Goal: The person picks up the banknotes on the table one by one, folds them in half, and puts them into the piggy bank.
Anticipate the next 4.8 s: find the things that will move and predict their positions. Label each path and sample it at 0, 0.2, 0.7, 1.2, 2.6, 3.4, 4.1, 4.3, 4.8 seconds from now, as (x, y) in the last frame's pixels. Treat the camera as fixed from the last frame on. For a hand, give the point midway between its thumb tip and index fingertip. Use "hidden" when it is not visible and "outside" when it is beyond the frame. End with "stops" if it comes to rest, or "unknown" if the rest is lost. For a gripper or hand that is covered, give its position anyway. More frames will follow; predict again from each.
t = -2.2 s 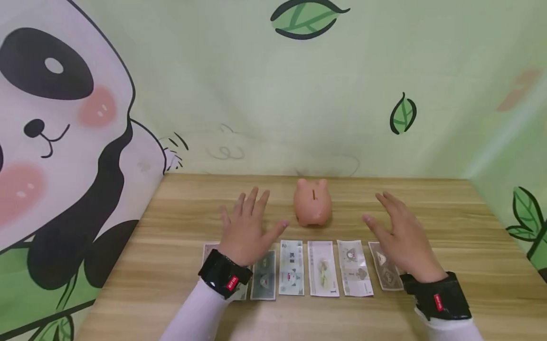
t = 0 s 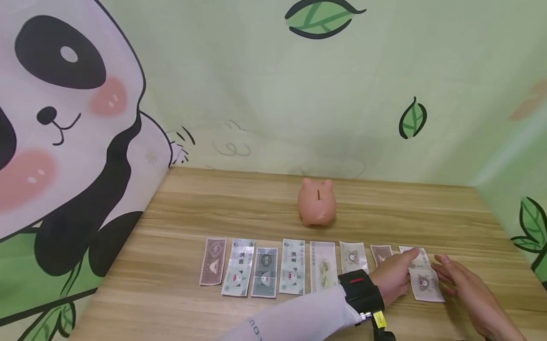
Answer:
pale lilac banknote with cartoon print: (421, 274) (420, 273) (403, 252) (358, 224) (319, 216) (323, 220) (323, 219) stops
left hand: (409, 247) (407, 244) (375, 228) (328, 209) (304, 211) stops
right hand: (424, 248) (423, 248) (406, 237) (364, 215) (330, 210) (325, 214) (327, 214) stops

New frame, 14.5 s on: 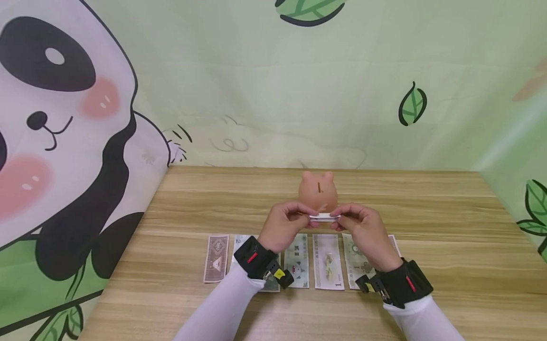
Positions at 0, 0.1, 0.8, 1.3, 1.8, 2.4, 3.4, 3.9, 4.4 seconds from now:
right hand: (326, 212) (326, 213) (322, 212) (322, 211) (322, 208) (321, 215) (317, 220) (320, 220) (322, 218)

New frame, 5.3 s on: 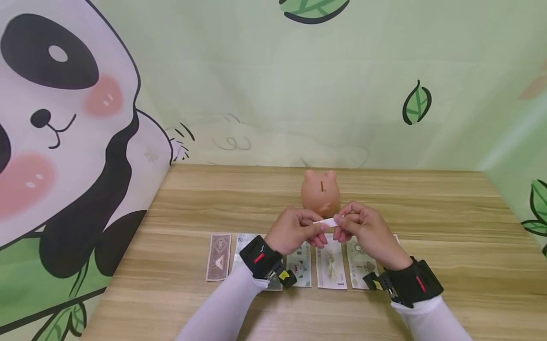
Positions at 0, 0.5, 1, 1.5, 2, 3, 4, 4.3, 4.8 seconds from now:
pale lilac banknote with cartoon print: (327, 223) (326, 222) (326, 220) (326, 221) (327, 221) (327, 221) (326, 222) (338, 212) (348, 205)
left hand: (322, 225) (320, 224) (318, 222) (319, 223) (319, 223) (320, 224) (313, 222) (306, 210) (326, 194)
right hand: (328, 216) (327, 216) (323, 218) (324, 218) (324, 219) (323, 218) (325, 218) (337, 212) (346, 205)

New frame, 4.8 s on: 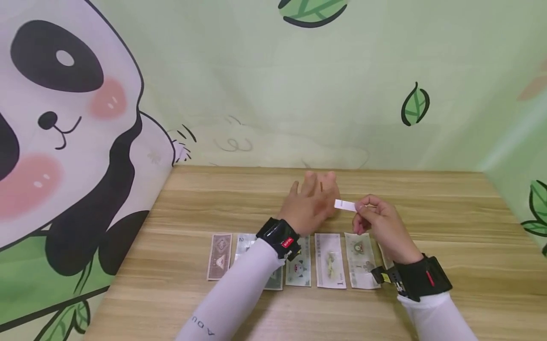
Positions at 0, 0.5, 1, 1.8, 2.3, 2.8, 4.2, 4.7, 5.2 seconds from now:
pale lilac banknote with cartoon print: (347, 206) (346, 205) (333, 192) (324, 185) (329, 185) (328, 187) hidden hidden hidden
left hand: (326, 195) (325, 202) stops
right hand: (346, 205) (342, 203) (330, 186) (310, 182) (313, 182) (315, 184) (315, 188) stops

